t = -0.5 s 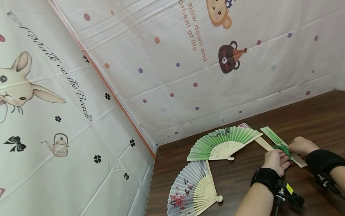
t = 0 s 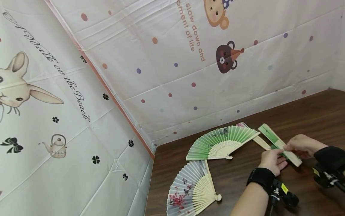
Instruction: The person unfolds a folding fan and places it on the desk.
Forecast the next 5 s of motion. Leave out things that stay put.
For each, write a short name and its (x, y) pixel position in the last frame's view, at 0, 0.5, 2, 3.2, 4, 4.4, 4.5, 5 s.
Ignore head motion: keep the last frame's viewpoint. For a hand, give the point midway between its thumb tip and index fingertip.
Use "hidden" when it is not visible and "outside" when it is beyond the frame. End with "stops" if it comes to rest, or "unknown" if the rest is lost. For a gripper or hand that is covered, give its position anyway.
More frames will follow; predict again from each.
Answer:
green folding fan with tassel: (279, 144) (264, 140) (237, 145) (235, 144) (236, 144) stops
left hand: (285, 151) (267, 146) (245, 157) (242, 155) (240, 158) stops

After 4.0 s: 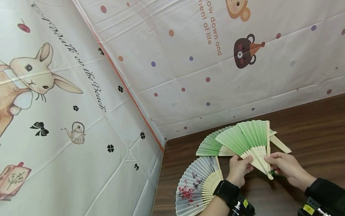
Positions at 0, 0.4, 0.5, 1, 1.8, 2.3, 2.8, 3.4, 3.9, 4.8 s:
green folding fan with tassel: (250, 143) (251, 143) (251, 142) (252, 142) (255, 143) (256, 144) (257, 145) (259, 145) (261, 144) (264, 143)
right hand: (269, 161) (270, 160) (270, 160) (272, 159) (275, 159) (276, 159) (277, 160) (279, 159) (281, 158) (284, 156)

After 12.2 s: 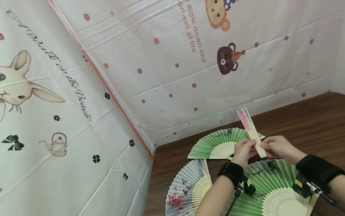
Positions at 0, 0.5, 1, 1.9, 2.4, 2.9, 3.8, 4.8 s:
pink and pale blue folding fan: (252, 132) (239, 137) (234, 138) (233, 139) stops
left hand: (258, 142) (247, 151) (243, 153) (243, 154) (242, 154) (240, 154) (239, 154) (238, 154)
right hand: (264, 148) (254, 156) (251, 158) stops

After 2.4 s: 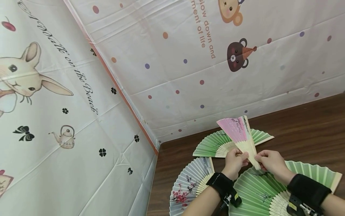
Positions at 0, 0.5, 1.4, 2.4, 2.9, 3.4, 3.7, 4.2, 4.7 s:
left hand: (250, 155) (248, 155) (246, 154) (245, 154) (244, 154) stops

